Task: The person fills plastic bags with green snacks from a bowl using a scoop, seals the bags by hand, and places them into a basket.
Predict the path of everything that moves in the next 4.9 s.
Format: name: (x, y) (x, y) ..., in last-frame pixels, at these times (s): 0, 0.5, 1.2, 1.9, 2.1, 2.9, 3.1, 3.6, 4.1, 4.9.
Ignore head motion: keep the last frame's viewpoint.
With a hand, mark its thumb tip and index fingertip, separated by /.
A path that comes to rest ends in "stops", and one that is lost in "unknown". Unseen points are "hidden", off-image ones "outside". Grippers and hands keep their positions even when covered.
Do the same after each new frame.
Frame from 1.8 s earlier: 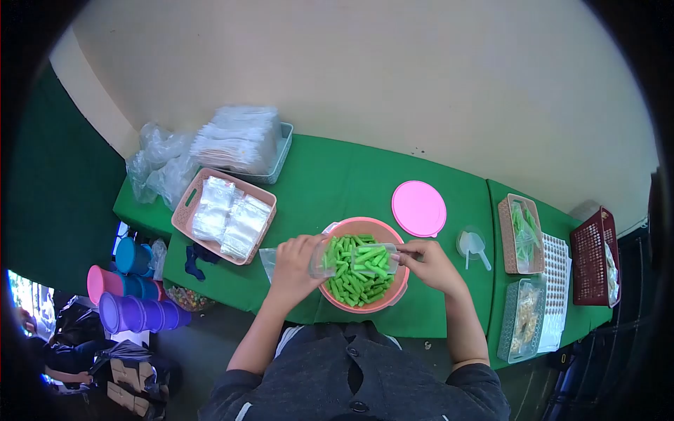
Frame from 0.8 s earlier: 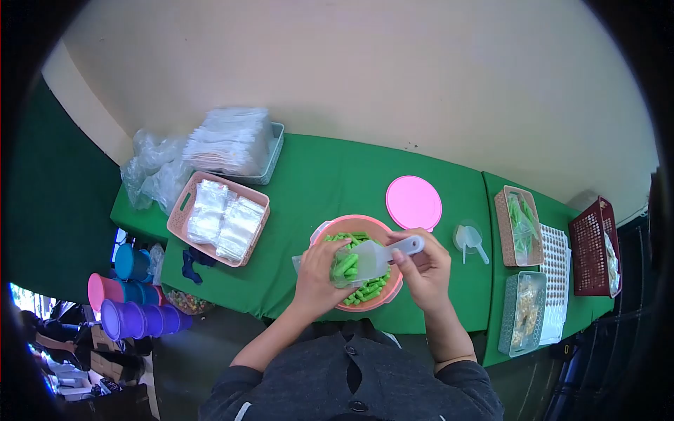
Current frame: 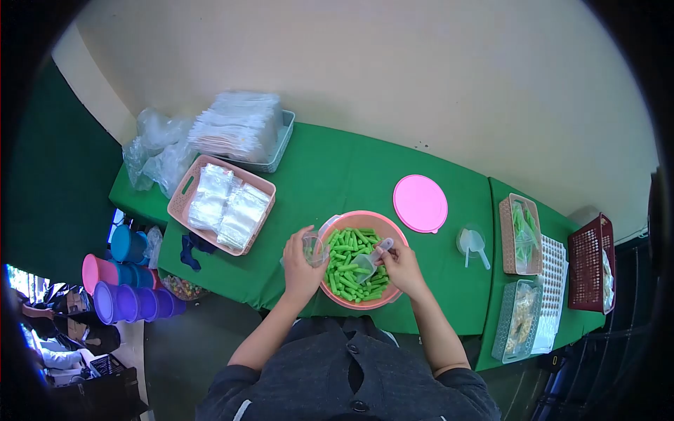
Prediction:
translucent plastic scoop: (371, 262) (358, 261) (349, 256) (384, 256) (393, 266) (359, 264) (366, 268) (357, 270) (352, 273) (380, 250)
clear plastic zip bag: (311, 250) (312, 251) (311, 251) (322, 263) (328, 264) (308, 252) stops
left hand: (324, 251)/(310, 230) (323, 251)/(310, 230) (330, 252)/(309, 231) (348, 273)/(344, 242) (347, 277)/(339, 242) (324, 252)/(306, 234) (323, 249)/(304, 235) (323, 254)/(305, 236) (323, 254)/(306, 234) (323, 256)/(307, 229)
right hand: (381, 249)/(376, 247) (371, 243)/(364, 243) (375, 240)/(364, 239) (414, 248)/(407, 238) (401, 275)/(407, 256) (367, 251)/(365, 249) (371, 252)/(371, 252) (369, 249)/(365, 250) (364, 254)/(364, 254) (417, 234)/(408, 236)

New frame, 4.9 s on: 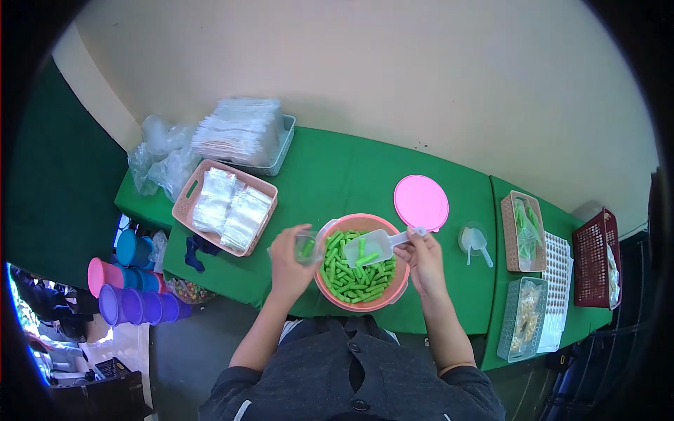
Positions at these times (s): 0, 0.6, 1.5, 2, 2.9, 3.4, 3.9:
translucent plastic scoop: (377, 245) (382, 269) (362, 263) (370, 252) stops
clear plastic zip bag: (303, 249) (332, 267) (309, 291) (343, 270) (356, 274) (350, 277) (349, 279)
left hand: (322, 253)/(306, 226) (349, 279)/(335, 242) (296, 282)/(307, 215) (334, 268)/(338, 251) (341, 270)/(354, 245) (344, 267)/(349, 260) (339, 275)/(344, 271)
right hand: (414, 230)/(406, 232) (399, 277)/(404, 271) (375, 250)/(381, 228) (355, 264)/(356, 249) (368, 261)/(366, 257) (353, 271)/(355, 263) (358, 276)/(358, 272)

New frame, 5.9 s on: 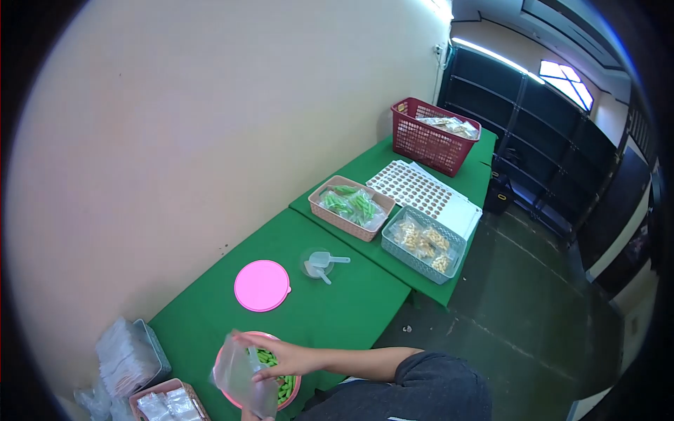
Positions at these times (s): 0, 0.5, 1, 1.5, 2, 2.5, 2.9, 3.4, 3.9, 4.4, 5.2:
translucent plastic scoop: (255, 358) (255, 358) (255, 358) (255, 358) (255, 358) (255, 358) (255, 358) (255, 358) (255, 358) (255, 358) (234, 360)
clear plastic zip bag: (244, 376) (244, 397) (232, 390) (238, 397) (237, 396) (233, 390) (241, 392) (249, 394) (224, 409) outside (220, 403)
left hand: (249, 405)/(224, 399) (239, 405)/(228, 390) (226, 404)/(217, 401) (251, 397)/(232, 393) (251, 397)/(239, 394) (264, 392)/(256, 382) (272, 391)/(254, 383) (269, 394)/(252, 387) (230, 410)/(202, 401) outside (226, 393)/(207, 394)
right hand: (256, 370)/(242, 340) (263, 393)/(258, 389) (259, 379)/(252, 367) (256, 399)/(251, 386) (260, 396)/(245, 386) (261, 401)/(245, 382) (261, 399)/(248, 383) (262, 391)/(255, 385) (259, 411)/(221, 372) (248, 384)/(225, 361) (242, 357)/(243, 352)

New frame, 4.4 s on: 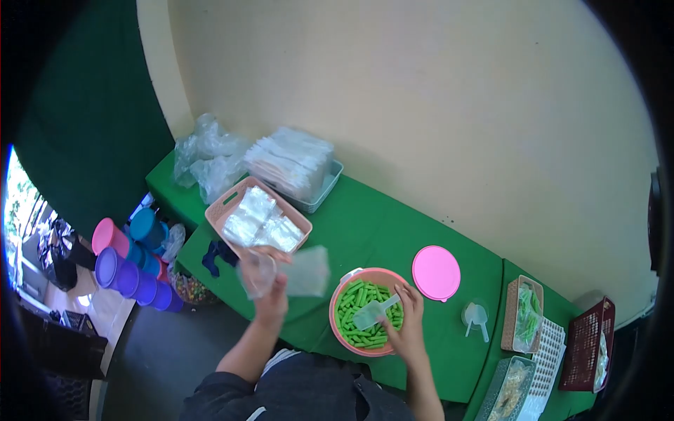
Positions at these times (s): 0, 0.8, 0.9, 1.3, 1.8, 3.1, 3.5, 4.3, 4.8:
translucent plastic scoop: (373, 313) (375, 285) (375, 287) (369, 309) (364, 316) (381, 304) (387, 305) (399, 304) (392, 291)
clear plastic zip bag: (286, 273) (327, 289) (328, 289) (331, 288) (332, 288) (326, 296) (336, 299) stops
left hand: (287, 276)/(269, 253) (343, 292)/(332, 273) (341, 294)/(331, 273) (344, 292)/(333, 272) (342, 293)/(332, 273) (359, 309)/(359, 282) (363, 313)/(364, 287) (355, 295)/(350, 280) (355, 296)/(349, 280)
right hand: (378, 318)/(397, 290) (382, 291)/(387, 290) (382, 293)/(388, 293) (378, 309)/(386, 312) (367, 319)/(377, 322) (394, 313)/(400, 296) (408, 305)/(409, 285) (408, 293)/(409, 296) (401, 281)/(402, 285)

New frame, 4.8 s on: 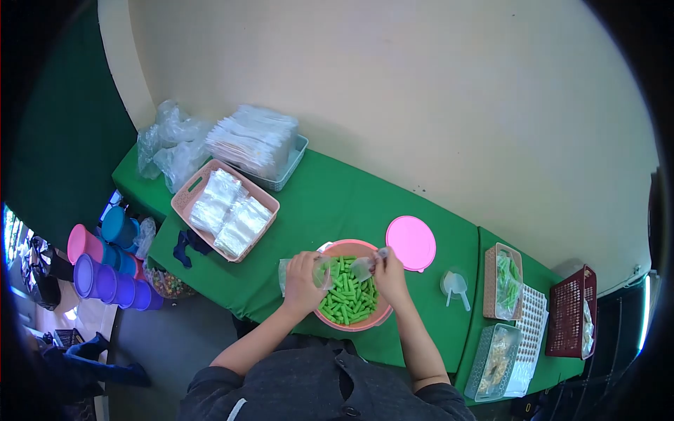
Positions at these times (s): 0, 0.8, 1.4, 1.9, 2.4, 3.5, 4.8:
translucent plastic scoop: (366, 265) (357, 273) (352, 271) (347, 277) (357, 280) (392, 291) (371, 289)
clear plastic zip bag: (307, 275) (308, 275) (309, 275) (308, 273) (296, 275) (320, 282) (281, 263)
left hand: (328, 273)/(320, 258) (327, 273)/(321, 258) (327, 273)/(319, 258) (325, 273)/(318, 257) (324, 272)/(313, 256) (351, 296)/(353, 265) (312, 278)/(272, 224)
right hand: (375, 254)/(376, 258) (372, 258)/(372, 261) (363, 258)/(366, 261) (361, 264)/(360, 264) (361, 268)/(358, 271) (431, 278)/(424, 284) (392, 287)/(390, 287)

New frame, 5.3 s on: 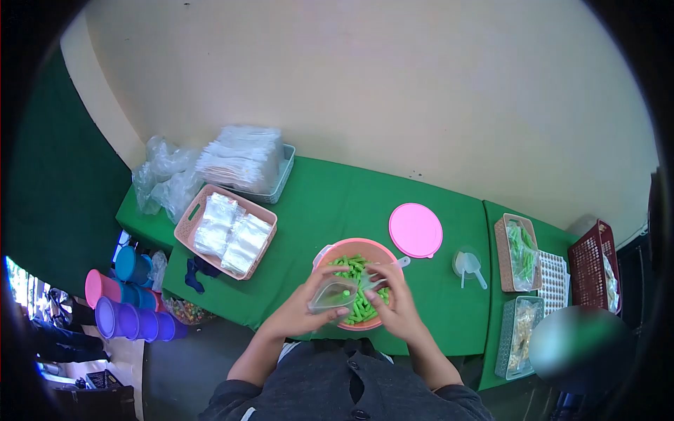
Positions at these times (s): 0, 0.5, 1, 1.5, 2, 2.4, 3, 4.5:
clear plastic zip bag: (335, 296) (348, 295) (352, 306) (383, 313) (526, 245) (522, 252) stops
left hand: (347, 309)/(346, 272) (344, 290)/(344, 282) (341, 293)/(345, 287) (358, 300)/(367, 293) (269, 247)/(272, 239) (230, 276)/(219, 260) (234, 284)/(232, 269) (232, 294)/(232, 260)
right hand: (365, 294)/(368, 271) (360, 293)/(362, 280) (372, 293)/(365, 291) (401, 298)/(393, 296) (541, 255)/(537, 257) (467, 217)/(484, 206) (225, 255)/(235, 236) (244, 245)/(249, 237)

